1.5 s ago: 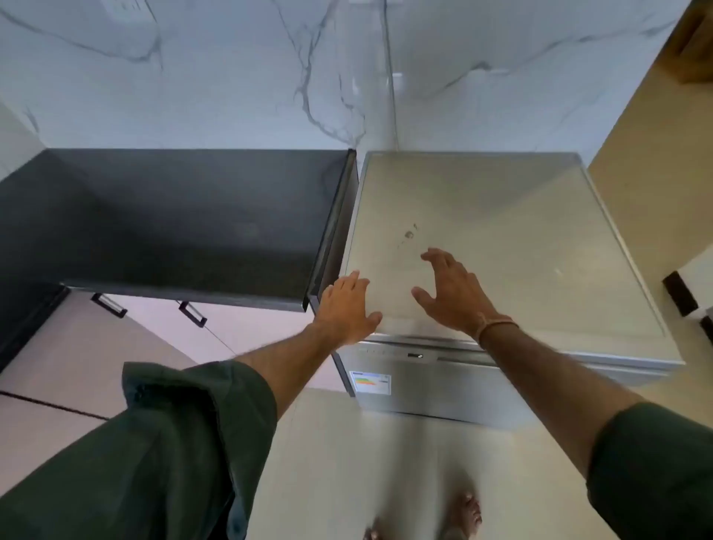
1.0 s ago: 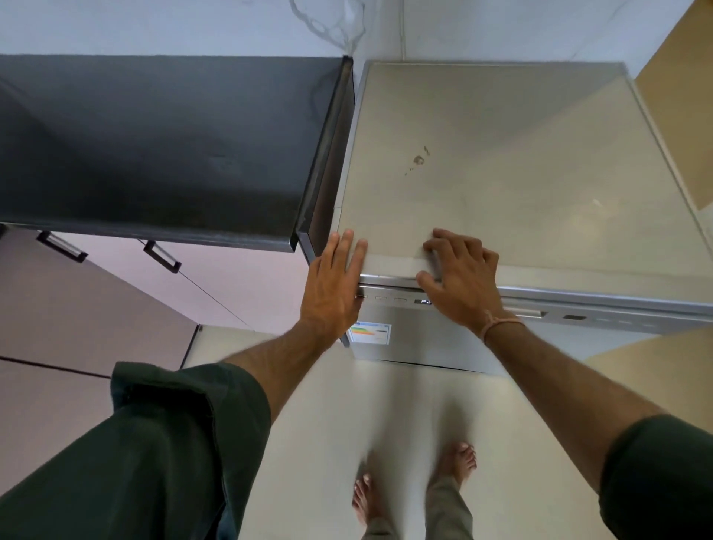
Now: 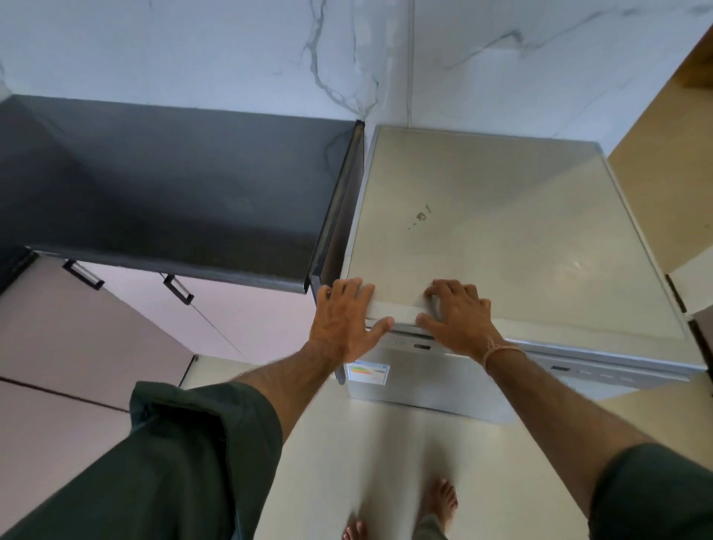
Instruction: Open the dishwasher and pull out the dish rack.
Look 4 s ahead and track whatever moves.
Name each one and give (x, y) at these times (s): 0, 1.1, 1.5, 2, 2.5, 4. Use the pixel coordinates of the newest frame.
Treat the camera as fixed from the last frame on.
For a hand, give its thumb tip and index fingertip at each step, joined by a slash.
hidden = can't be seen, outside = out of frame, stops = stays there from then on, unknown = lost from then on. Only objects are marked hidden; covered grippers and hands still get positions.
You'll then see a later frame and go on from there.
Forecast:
silver dishwasher door: (457, 384) (457, 384) (457, 384) (457, 384) (457, 384) (487, 438)
left hand: (390, 320)/(370, 287) outside outside (410, 47)/outside (437, 228)/(427, 171) (486, 446)/(487, 452)
right hand: (420, 316)/(427, 292) (454, 61)/(458, 45) (458, 58)/(462, 44) (470, 94)/(476, 78) (484, 233)/(495, 216) (517, 450)/(491, 443)

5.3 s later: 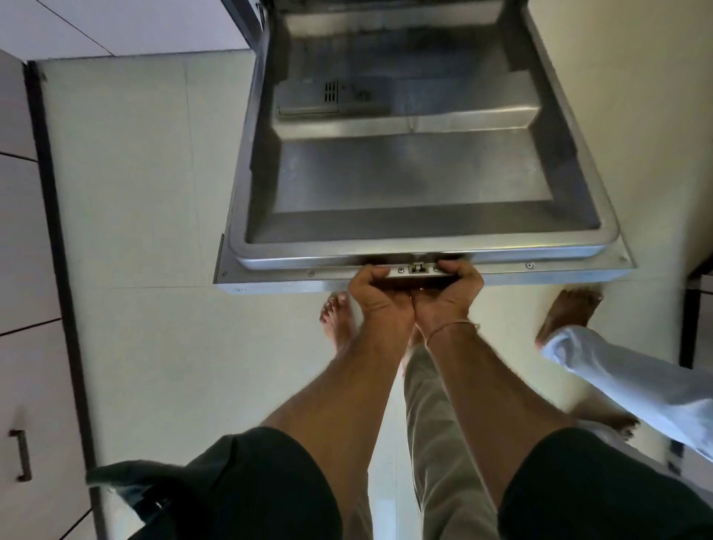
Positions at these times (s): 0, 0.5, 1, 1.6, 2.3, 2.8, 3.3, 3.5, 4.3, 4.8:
silver dishwasher door: (414, 150) (404, 175) (397, 189) (399, 171) (398, 207) stops
large wire dish rack with plates: outside outside outside outside outside outside outside outside outside (404, 47)

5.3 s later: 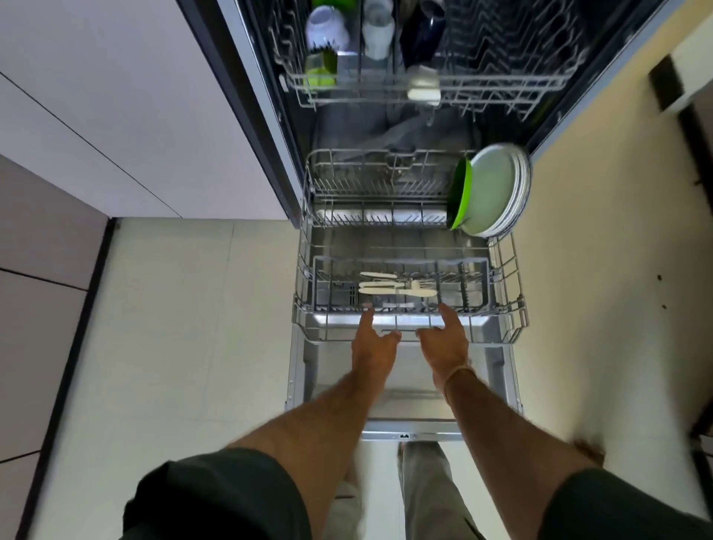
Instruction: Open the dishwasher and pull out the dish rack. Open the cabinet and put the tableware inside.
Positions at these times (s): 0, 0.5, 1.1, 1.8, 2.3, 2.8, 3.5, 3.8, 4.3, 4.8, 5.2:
left hand: (400, 332)/(374, 307) (305, 166)/(275, 136) unknown
right hand: (421, 331)/(439, 303) (337, 148)/(368, 105) unknown

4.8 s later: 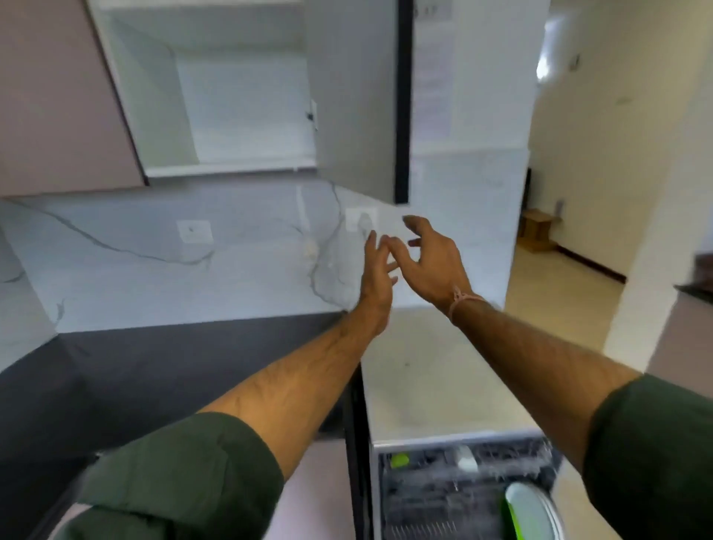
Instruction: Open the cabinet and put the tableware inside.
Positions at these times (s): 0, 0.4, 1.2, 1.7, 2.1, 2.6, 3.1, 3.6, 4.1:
bunch of steel cutlery: hidden outside outside outside outside outside outside (416, 470) (294, 354)
left hand: (382, 236)/(385, 234) (453, 442)/(445, 430) outside outside outside outside outside (408, 475)/(409, 478) (287, 361)/(289, 367)
right hand: (390, 236)/(404, 218) (457, 415)/(456, 404) outside outside outside outside outside (426, 482)/(426, 483) (308, 361)/(308, 364)

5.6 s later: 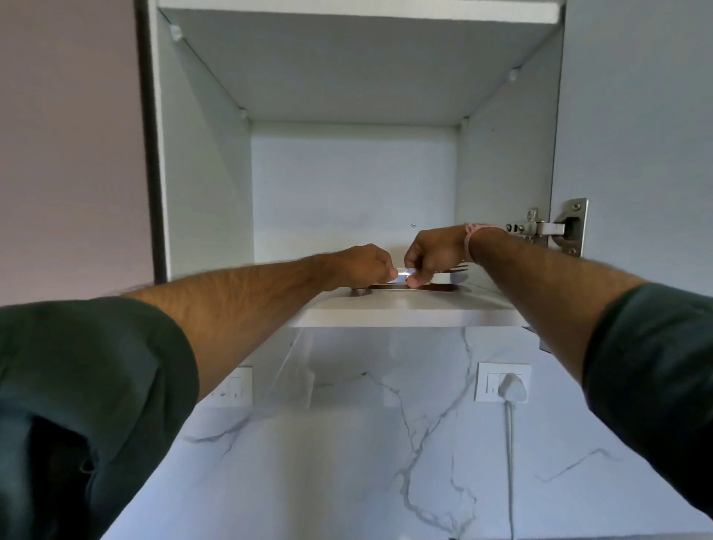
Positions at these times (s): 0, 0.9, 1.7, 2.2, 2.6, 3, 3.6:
bunch of steel cutlery: (405, 276) (402, 277) (402, 281) (417, 284) (421, 283) (421, 283) (412, 287)
left hand: (392, 273)/(388, 281) (387, 275)/(385, 272) (374, 272)/(380, 275) (409, 274)/(403, 266) (407, 279)/(406, 265) (408, 277)/(404, 270) (384, 274)/(372, 263)
right hand: (410, 286)/(416, 285) (416, 278)/(414, 274) (416, 276)/(410, 275) (430, 273)/(423, 268) (419, 282)/(420, 280) (427, 281)/(415, 282) (424, 279)/(418, 268)

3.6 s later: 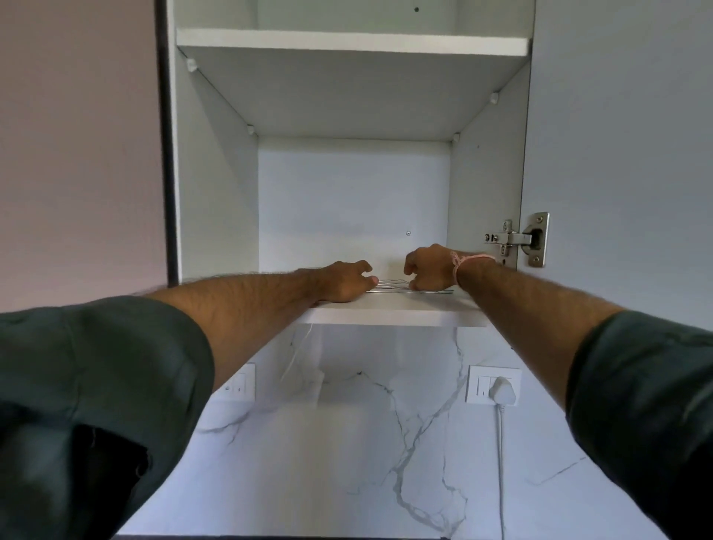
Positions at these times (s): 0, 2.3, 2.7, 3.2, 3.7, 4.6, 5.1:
brown cabinet door with a paper drawing: (622, 139) hidden hidden hidden hidden (354, 192) (360, 196)

